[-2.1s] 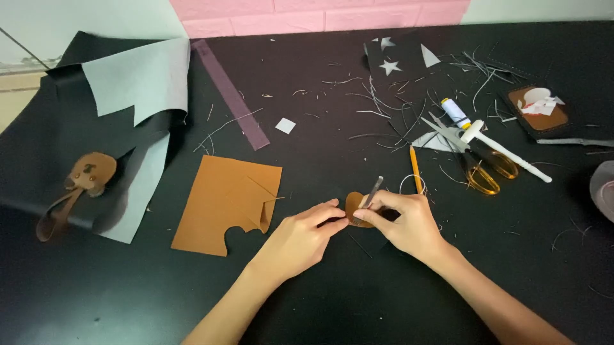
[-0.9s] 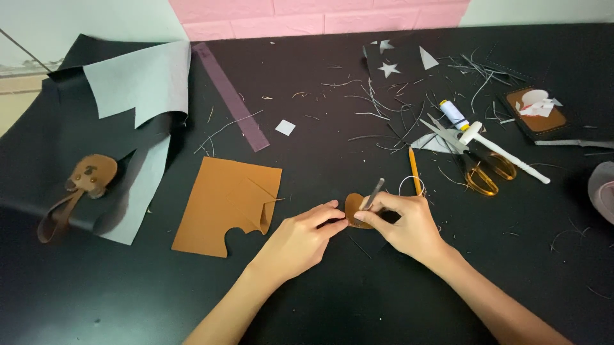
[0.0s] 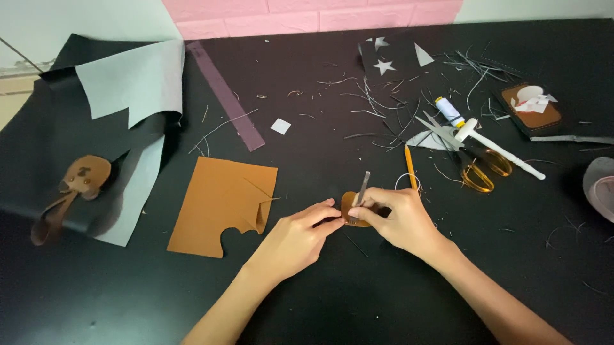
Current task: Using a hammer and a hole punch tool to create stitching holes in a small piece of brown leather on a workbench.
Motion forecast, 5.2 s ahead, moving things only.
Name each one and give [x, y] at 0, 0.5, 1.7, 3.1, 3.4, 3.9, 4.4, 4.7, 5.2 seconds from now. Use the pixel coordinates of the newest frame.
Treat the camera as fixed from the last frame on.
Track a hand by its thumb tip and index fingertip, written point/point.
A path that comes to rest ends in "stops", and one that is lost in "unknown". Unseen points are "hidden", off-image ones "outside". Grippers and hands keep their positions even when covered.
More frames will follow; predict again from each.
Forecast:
white mallet hammer: [496, 149] [496, 149] [496, 149] [496, 149] [496, 149] [496, 149] [496, 149] [501, 143] [430, 187]
metal hole punch tool: [363, 190] [363, 192] [363, 188] [361, 182] [362, 187] [362, 193] [364, 198] [369, 201] [367, 203]
left hand: [326, 229]/[340, 225] [331, 230]/[346, 226] [331, 231]/[342, 220] [330, 227]/[345, 219] [329, 228]/[344, 219] [332, 220]/[347, 209] [364, 204]/[364, 199] [365, 208]/[368, 202] [364, 211]/[367, 205]
right hand: [356, 211]/[360, 214] [354, 210]/[359, 214] [353, 207]/[356, 208] [355, 200]/[354, 200] [357, 204]/[354, 203] [356, 206]/[354, 204] [443, 160]/[440, 159] [520, 159]/[525, 158] [489, 217]/[475, 207]

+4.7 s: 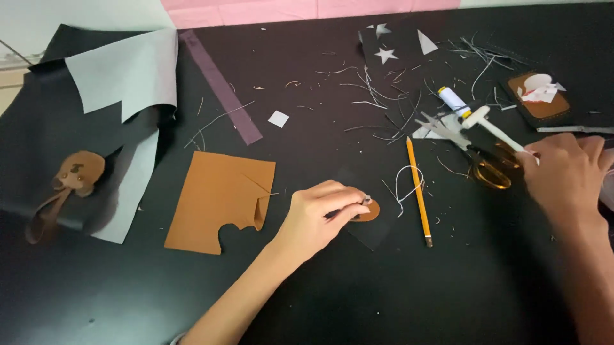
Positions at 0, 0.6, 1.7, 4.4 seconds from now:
white mallet hammer: [504, 137] [430, 185] [440, 193] [590, 137]
right hand: [523, 154]/[529, 152] [491, 218]/[477, 207] [496, 247]/[492, 250] [535, 232]/[516, 233]

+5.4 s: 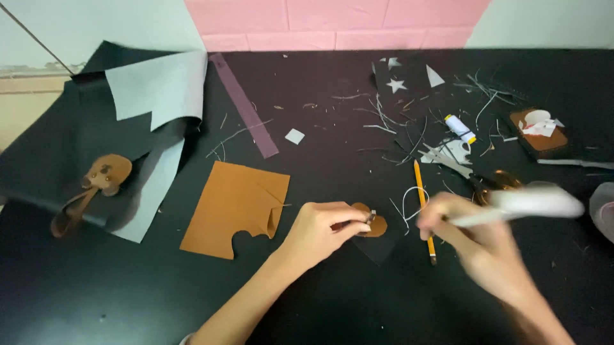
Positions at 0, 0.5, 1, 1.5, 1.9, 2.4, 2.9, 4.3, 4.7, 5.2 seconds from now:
white mallet hammer: [513, 207] [377, 228] [378, 211] [373, 216] [373, 216] [371, 220] [366, 220] [365, 225] [364, 216] [366, 216]
metal hole punch tool: [371, 217] [378, 206] [384, 195] [380, 197] [379, 197] [378, 198] [376, 200] [371, 204] [372, 199] [374, 198]
small heart-shaped brown leather piece: [371, 224] [356, 216] [365, 224] stops
left hand: [365, 229]/[368, 220] [350, 246]/[354, 236] [346, 245]/[353, 236] [347, 245]/[353, 234] [346, 243]/[352, 234] [347, 245]/[352, 235] [346, 247]/[351, 236] [352, 252]/[350, 243] [349, 251]/[354, 238] [346, 249]/[352, 239]
right hand: [428, 224]/[419, 233] [372, 233]/[370, 225] [378, 223]/[379, 220] [373, 225]/[377, 223] [372, 224]/[381, 226] [372, 227]/[382, 226] [372, 227]/[381, 230] [372, 232]/[373, 230] [368, 228]/[370, 226] [368, 227]/[376, 230]

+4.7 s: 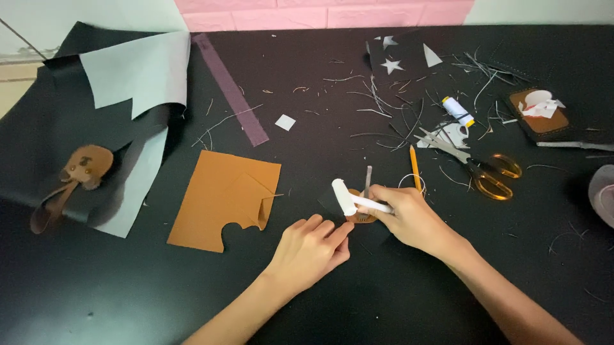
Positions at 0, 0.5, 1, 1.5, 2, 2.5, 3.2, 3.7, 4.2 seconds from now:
white mallet hammer: [360, 201] [361, 201] [370, 194] [367, 199] [366, 205] [376, 191] [379, 184] [362, 187] [356, 189]
metal hole punch tool: [367, 183] [370, 183] [383, 178] [383, 183] [382, 186] [394, 178] [392, 179] [382, 182] [373, 180]
small black leather backing piece: [361, 224] [361, 224] [361, 224] [361, 224] [361, 224] [361, 224] [355, 216] stops
left hand: [344, 237]/[350, 223] [342, 235]/[348, 225] [339, 236]/[349, 221] [342, 240]/[348, 220] [341, 241]/[348, 220] [339, 238]/[347, 220] [338, 232]/[342, 220] [341, 238]/[341, 211] [342, 241]/[340, 212]
right hand: [364, 213]/[365, 211] [363, 213]/[372, 215] [369, 208]/[376, 207] [369, 210]/[370, 204] [369, 215]/[373, 209] [374, 207]/[380, 205] [374, 204]/[374, 204] [362, 206]/[362, 201] [358, 203]/[368, 208]

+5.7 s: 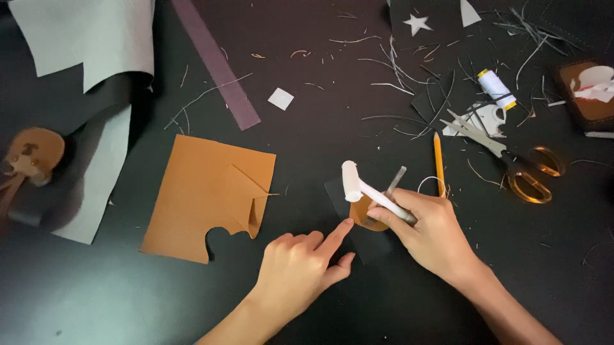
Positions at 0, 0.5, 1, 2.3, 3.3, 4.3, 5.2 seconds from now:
white mallet hammer: [370, 193] [370, 193] [368, 194] [366, 195] [367, 195] [361, 201] [361, 201]
right hand: [373, 213]/[382, 216] [373, 213]/[377, 214] [373, 214]/[383, 219] [373, 214]/[384, 222] [373, 214]/[381, 220] [371, 221]/[384, 225] [372, 218]/[390, 226]

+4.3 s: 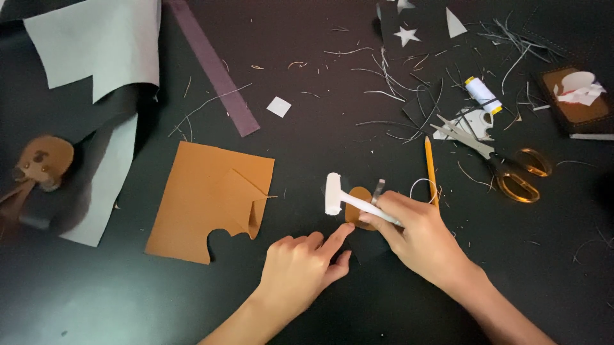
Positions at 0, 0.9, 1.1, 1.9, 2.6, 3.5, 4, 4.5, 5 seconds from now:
white mallet hammer: [355, 201] [356, 201] [356, 201] [358, 226] [443, 213] [514, 190] [424, 195] [419, 207] [523, 190]
metal hole punch tool: [378, 192] [382, 191] [383, 191] [376, 211] [382, 217] [382, 215] [379, 221] stops
small heart-shaped brown leather piece: [361, 210] [361, 210] [361, 210] [370, 221] stops
left hand: [345, 252]/[347, 226] [345, 253]/[348, 226] [344, 252]/[347, 227] [357, 220]/[362, 206] [382, 228]/[380, 221] [381, 229]/[379, 223] [379, 233]/[379, 226] stops
right hand: [365, 220]/[377, 223] [366, 217]/[384, 225] [367, 217]/[385, 225] [378, 223]/[373, 228] [471, 250]/[450, 240] [554, 267]/[532, 239] [482, 239]/[481, 233] [472, 256]/[474, 253] [569, 267]/[555, 282]

